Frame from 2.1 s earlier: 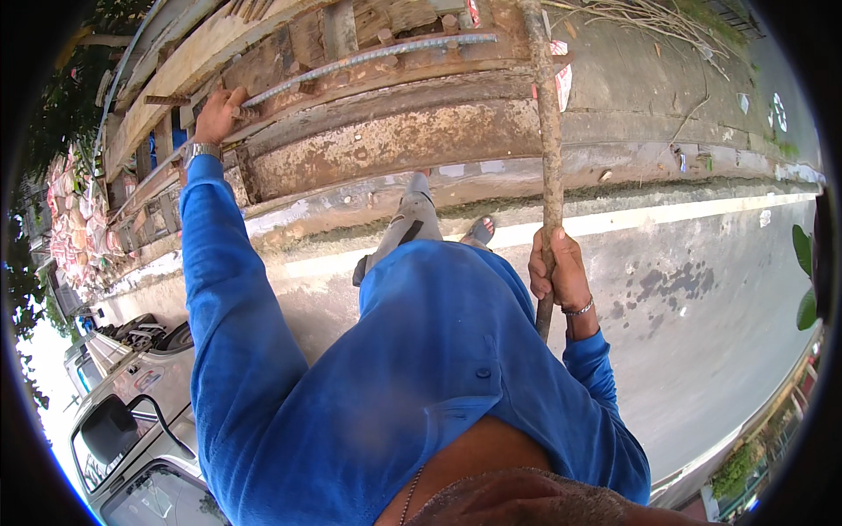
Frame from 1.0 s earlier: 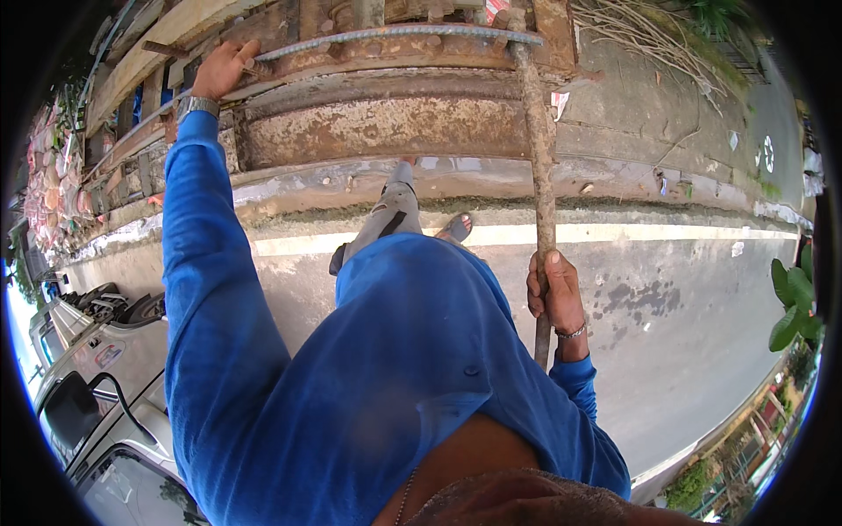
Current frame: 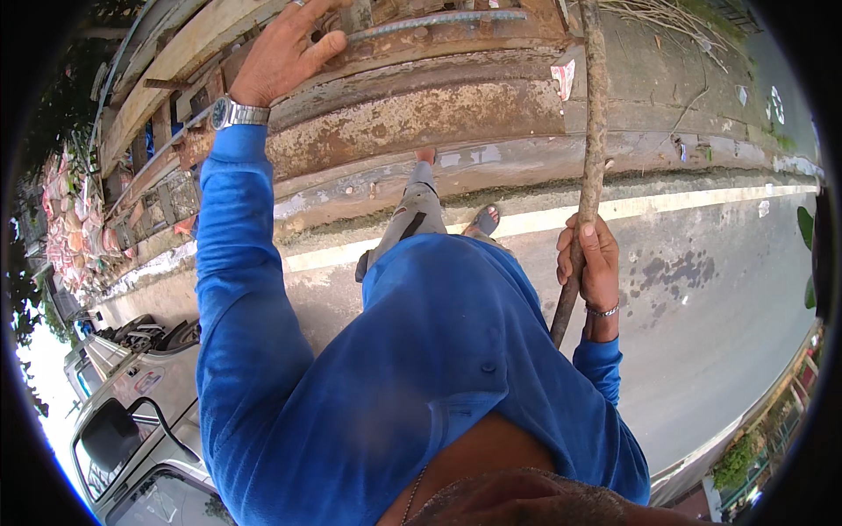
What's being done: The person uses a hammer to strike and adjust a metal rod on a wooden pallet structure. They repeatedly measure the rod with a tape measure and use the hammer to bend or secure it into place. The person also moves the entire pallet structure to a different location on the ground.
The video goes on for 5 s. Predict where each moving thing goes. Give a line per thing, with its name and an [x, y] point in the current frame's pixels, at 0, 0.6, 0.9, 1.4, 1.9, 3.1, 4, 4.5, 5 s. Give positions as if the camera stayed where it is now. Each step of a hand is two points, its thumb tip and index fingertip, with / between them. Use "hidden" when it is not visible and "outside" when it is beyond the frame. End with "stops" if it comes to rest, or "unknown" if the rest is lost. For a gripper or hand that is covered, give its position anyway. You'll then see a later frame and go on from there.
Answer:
rusty metal pipe: [595, 151] [582, 172] [600, 172] [576, 157] [614, 153] [657, 177] [678, 105] [672, 72] [665, 69]
long ribbed steel rebar: [230, 101] [295, 63] [292, 64] [291, 63] [290, 63] [222, 109] [302, 64] [283, 67] [287, 68]
left hand: [344, 36]/[340, 2] [408, 28]/[392, 16] [406, 28]/[395, 14] [401, 30]/[390, 13] [404, 30]/[394, 16] [546, 162]/[556, 132] [434, 59]/[415, 17] [427, 54]/[403, 26] [427, 52]/[402, 26]
right hand: [592, 221]/[572, 222] [588, 213]/[591, 182] [589, 213]/[596, 181] [582, 213]/[588, 180] [598, 197]/[606, 162] [715, 186]/[726, 181] [760, 131]/[773, 144] [753, 115]/[761, 116] [744, 106]/[752, 106]

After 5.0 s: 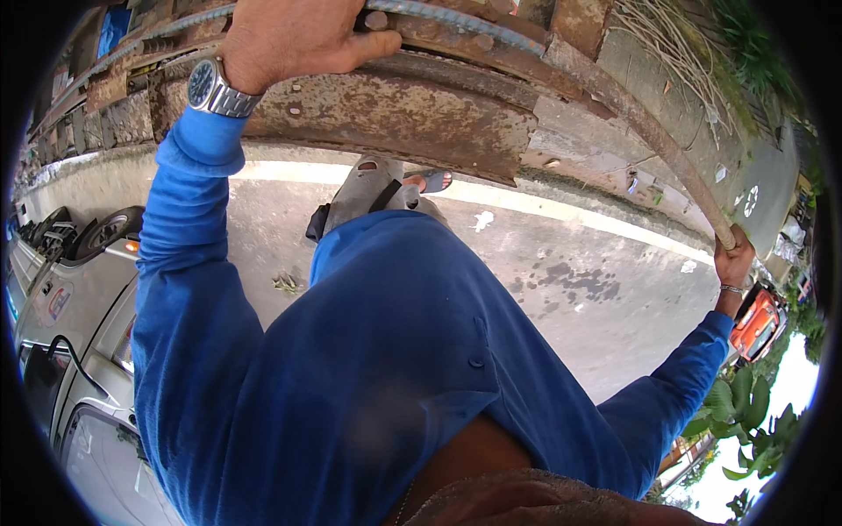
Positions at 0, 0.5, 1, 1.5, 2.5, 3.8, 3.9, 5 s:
rusty metal pipe: [664, 142] [639, 125] [621, 120] [621, 91] [599, 184] [482, 234] [476, 244] [441, 285]
long ribbed steel rebar: [191, 21] [189, 20] [185, 23] [173, 11] outside outside outside outside
left hand: [387, 33]/outside [387, 33]/outside [390, 34]/outside [383, 27]/outside [404, 19]/outside [442, 17]/outside [429, 10]/outside [398, 297]/[417, 289]
right hand: [720, 230]/[728, 236] [710, 220]/[719, 227] [680, 220]/[690, 226] [686, 228]/[694, 228] [585, 331]/[592, 332] [399, 356]/[405, 367] [398, 352]/[404, 365] [384, 369]/[387, 372]

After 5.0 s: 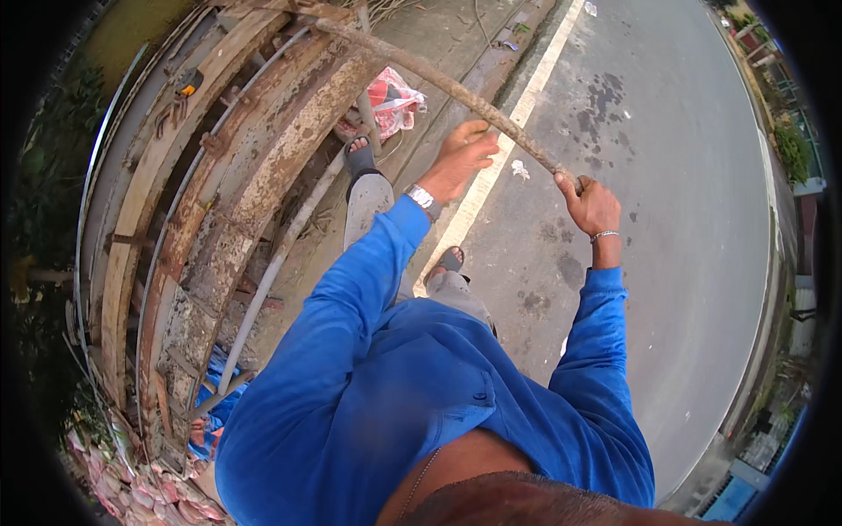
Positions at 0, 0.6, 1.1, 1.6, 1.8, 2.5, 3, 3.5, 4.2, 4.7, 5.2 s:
rusty metal pipe: [454, 89] [446, 85] [414, 120] [472, 184] [460, 172] [417, 107] [424, 121] [436, 107] [437, 56] outside outside
long ribbed steel rebar: [184, 184] [184, 184] [184, 184] [184, 184] [184, 184] [178, 203] [183, 201] [184, 203] [188, 196] [190, 194] [197, 187]
left hand: [470, 132]/[473, 125] [543, 162]/[540, 168] [510, 200]/[512, 210] [443, 167]/[442, 163] [414, 154]/[413, 147] [213, 135]/[208, 140] [224, 133]/[213, 138] [233, 124]/[220, 127] [236, 125]/[223, 124] [235, 121]/[221, 122] [235, 125]/[224, 130]
right hand: [555, 176]/[579, 201] [545, 208]/[572, 232] [497, 248]/[521, 257] [549, 280]/[562, 288] [535, 262]/[548, 268] [497, 194]/[514, 203] [507, 214]/[528, 222] [514, 219]/[534, 226] [553, 145]/[571, 134] unknown

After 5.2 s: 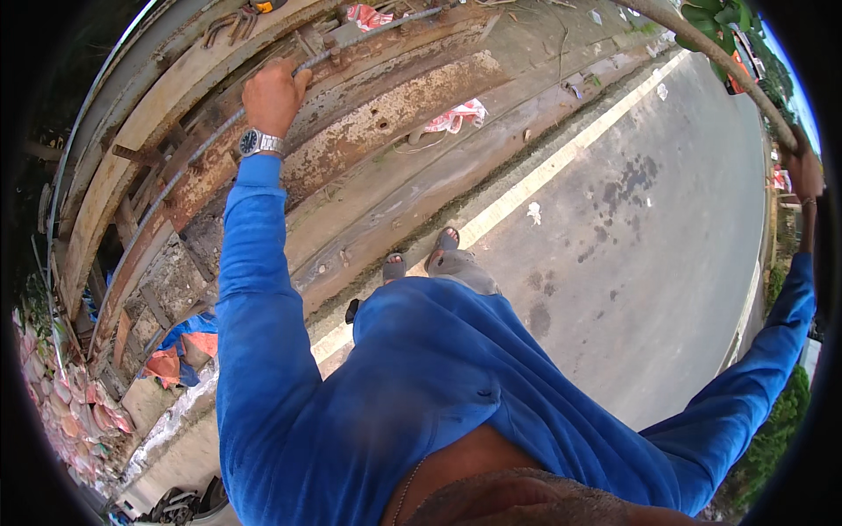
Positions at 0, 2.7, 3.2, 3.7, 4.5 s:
rusty metal pipe: [717, 55] [456, 20] outside outside outside
right hand: [757, 152]/[763, 150] [511, 92]/[499, 91] [467, 24]/[466, 13] [451, 9]/outside outside

